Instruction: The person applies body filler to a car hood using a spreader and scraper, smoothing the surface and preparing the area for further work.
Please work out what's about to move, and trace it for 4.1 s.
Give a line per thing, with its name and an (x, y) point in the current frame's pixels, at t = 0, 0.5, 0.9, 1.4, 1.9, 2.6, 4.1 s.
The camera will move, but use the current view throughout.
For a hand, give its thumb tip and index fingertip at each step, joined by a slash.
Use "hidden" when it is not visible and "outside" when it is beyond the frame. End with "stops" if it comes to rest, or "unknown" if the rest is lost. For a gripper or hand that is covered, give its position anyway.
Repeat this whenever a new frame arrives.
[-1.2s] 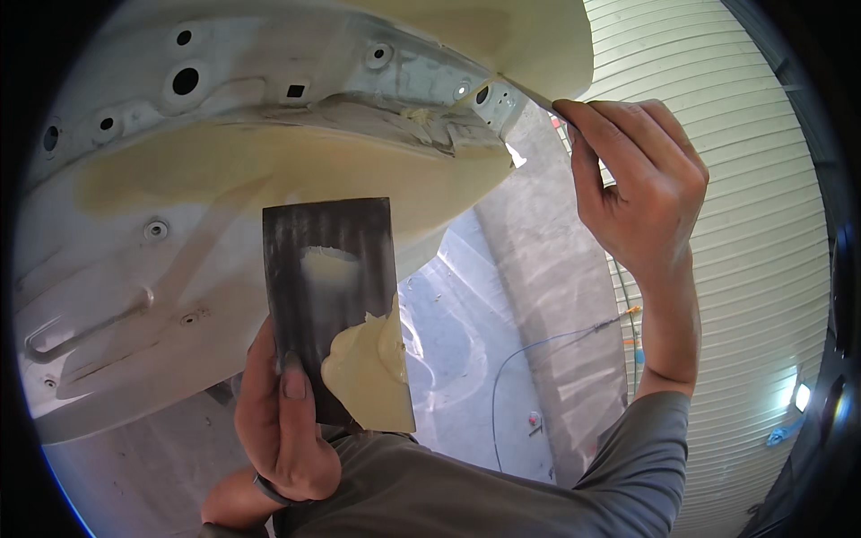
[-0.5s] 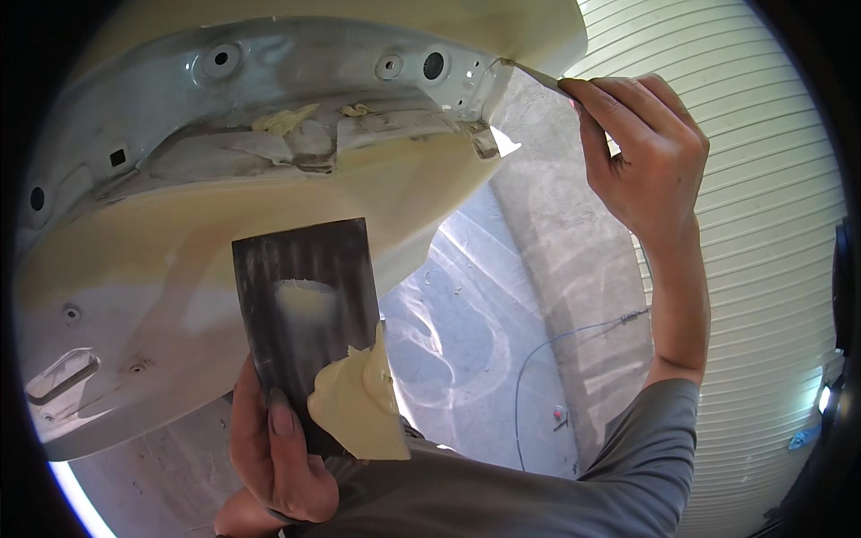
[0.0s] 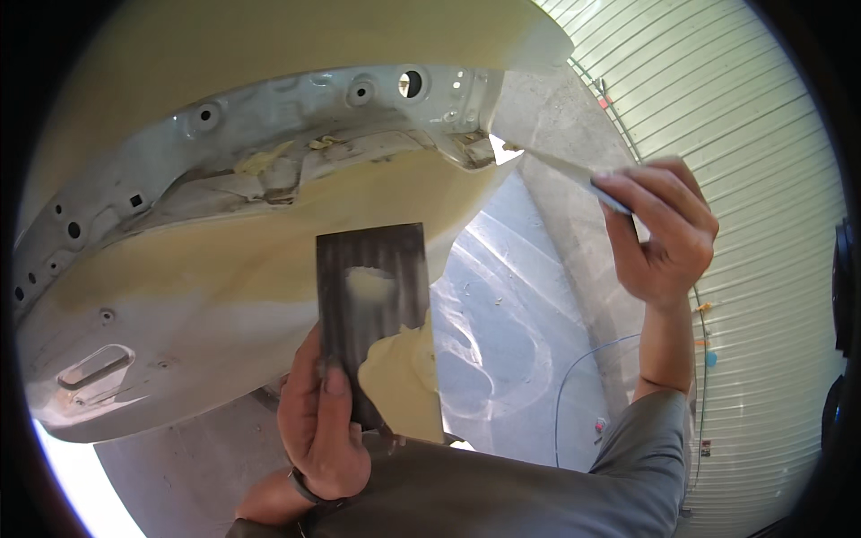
dark rectangular scraper with yellow filler: (381, 332) (371, 360) (410, 370) (434, 384) (440, 385) (448, 383) (484, 362)
small thin gray spreader: (576, 176) (536, 313) (540, 27) outside outside outside (662, 17)
left hand: (326, 372)/(338, 308) (322, 405)/(320, 337) (372, 423)/(368, 359) (397, 427)/(389, 366) (399, 428)/(394, 366) (404, 431)/(399, 364) (441, 411)/(428, 342)
right hand: (611, 199)/(599, 176) (563, 331)/(546, 320) (613, 88)/(589, 42) (603, 9)/outside (617, 19)/outside (653, 19)/outside (695, 46)/(679, 22)

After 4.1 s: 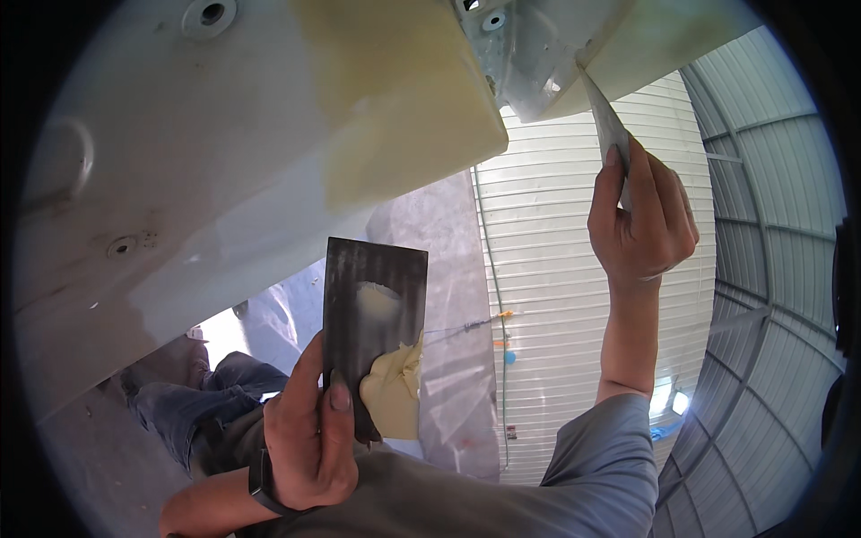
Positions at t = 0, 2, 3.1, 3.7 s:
dark rectangular scraper with yellow filler: (374, 340) (356, 295) (353, 344) (305, 363)
small thin gray spreader: (608, 126) (448, 318) (652, 120) (423, 329)
left hand: (329, 388)/(320, 318) (306, 357)/(294, 273) (298, 403)/(296, 330) (263, 436)/(261, 338)
right hand: (616, 152)/(618, 137) (469, 326)/(457, 324) (647, 153)/(662, 127) (448, 348)/(447, 336)

